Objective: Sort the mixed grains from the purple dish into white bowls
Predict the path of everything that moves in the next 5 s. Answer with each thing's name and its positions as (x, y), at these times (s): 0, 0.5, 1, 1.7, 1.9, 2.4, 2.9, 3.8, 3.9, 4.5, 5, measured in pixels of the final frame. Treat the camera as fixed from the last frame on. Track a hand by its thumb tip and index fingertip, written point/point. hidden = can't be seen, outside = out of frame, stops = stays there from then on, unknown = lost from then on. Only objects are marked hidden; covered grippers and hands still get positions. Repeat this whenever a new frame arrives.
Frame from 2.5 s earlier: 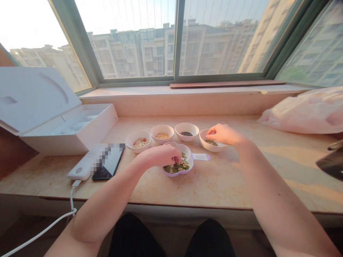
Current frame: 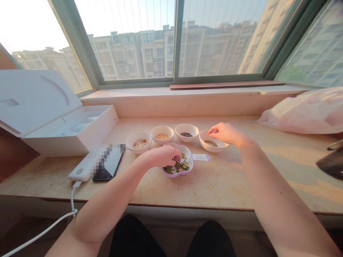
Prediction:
left hand: (172, 161)/(176, 167) (174, 158)/(178, 163) (176, 153)/(180, 154) (178, 135)/(181, 135) (175, 135)/(181, 131) (168, 141)/(176, 140) (177, 166)/(179, 159) unknown
right hand: (211, 136)/(208, 138) (208, 142)/(208, 142) (203, 133)/(204, 136) (178, 136)/(179, 142) (176, 136)/(178, 140) (174, 141)/(179, 143) (182, 136)/(183, 138) (187, 132)/(186, 132) stops

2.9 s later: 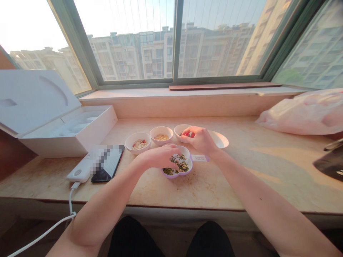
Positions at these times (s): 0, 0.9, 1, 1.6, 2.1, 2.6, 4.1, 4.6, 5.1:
right hand: (181, 137)/(183, 139) (186, 133)/(185, 133) (187, 133)/(185, 133) (187, 134)/(185, 132) (186, 134)/(184, 132) (184, 135)/(182, 135) (168, 161)/(165, 164) (176, 143)/(174, 145) (205, 136)/(203, 138)

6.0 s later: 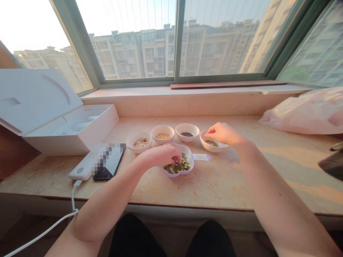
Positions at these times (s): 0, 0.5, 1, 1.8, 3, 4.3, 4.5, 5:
pinch of green mung beans: hidden hidden hidden hidden hidden hidden (173, 159) (205, 132)
left hand: (173, 161)/(176, 167) (169, 137)/(172, 142) (161, 138)/(160, 145) (164, 139)/(162, 143) (176, 138)/(180, 140) (164, 134)/(163, 142) (165, 133)/(164, 140) (171, 157)/(175, 161)
right hand: (207, 138)/(209, 141) (178, 148)/(176, 147) (167, 170)/(160, 165) (169, 160)/(166, 164) (174, 137)/(175, 130) (173, 165)/(174, 165) (175, 162)/(174, 163) (203, 134)/(205, 139)

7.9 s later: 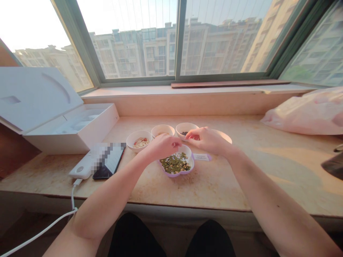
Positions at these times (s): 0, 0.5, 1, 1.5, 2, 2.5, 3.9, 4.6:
pinch of yellow grains: (180, 145) (164, 134) hidden hidden hidden hidden hidden hidden
pinch of green mung beans: hidden hidden (172, 160) (169, 155) (170, 152) (197, 129) hidden hidden
left hand: (175, 146)/(178, 150) (162, 134)/(163, 141) (160, 135)/(162, 141) (160, 135)/(162, 141) (160, 135)/(163, 141) (170, 141)/(177, 144) (179, 167)/(175, 172) (165, 135)/(165, 139)
right hand: (187, 141)/(185, 144) (173, 172)/(171, 163) (176, 161)/(173, 164) (175, 157)/(169, 161) (177, 153)/(171, 155) (196, 131)/(195, 131) (208, 137)/(205, 136) (176, 155)/(174, 154)

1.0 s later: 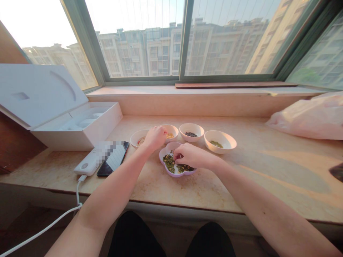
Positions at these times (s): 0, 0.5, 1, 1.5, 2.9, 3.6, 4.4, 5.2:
pinch of green mung beans: (175, 160) (173, 155) (174, 152) (201, 130) hidden hidden hidden hidden
left hand: (164, 135)/(166, 141) (163, 135)/(165, 141) (164, 135)/(167, 140) (174, 141)/(180, 144) (182, 167)/(178, 172) (169, 135)/(168, 138) (162, 134)/(162, 140) (164, 132)/(166, 135)
right hand: (179, 161)/(176, 164) (179, 157)/(172, 160) (180, 153)/(174, 155) (200, 131)/(199, 132) (212, 138)/(209, 137) (180, 156)/(178, 154) (177, 160)/(175, 163) (175, 153)/(175, 158)

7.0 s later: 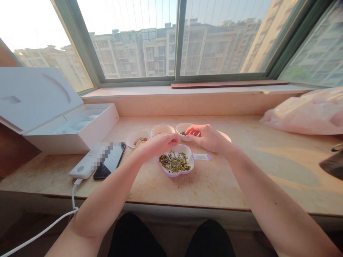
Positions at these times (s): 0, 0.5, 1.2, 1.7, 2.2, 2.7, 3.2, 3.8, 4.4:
pinch of green mung beans: hidden hidden (171, 161) (170, 157) (184, 133) (205, 136) hidden hidden hidden
left hand: (175, 142)/(175, 147) (164, 132)/(164, 136) (163, 132)/(167, 133) (164, 132)/(167, 133) (164, 132)/(167, 133) (166, 133)/(169, 134) (167, 133)/(171, 134) (169, 135)/(171, 141) (169, 137)/(172, 142)
right hand: (187, 136)/(185, 137) (173, 173)/(169, 162) (174, 162)/(171, 164) (175, 158)/(170, 161) (185, 136)/(183, 139) (210, 138)/(204, 138) (179, 142)/(177, 143) (166, 170)/(166, 164) (177, 160)/(170, 162)

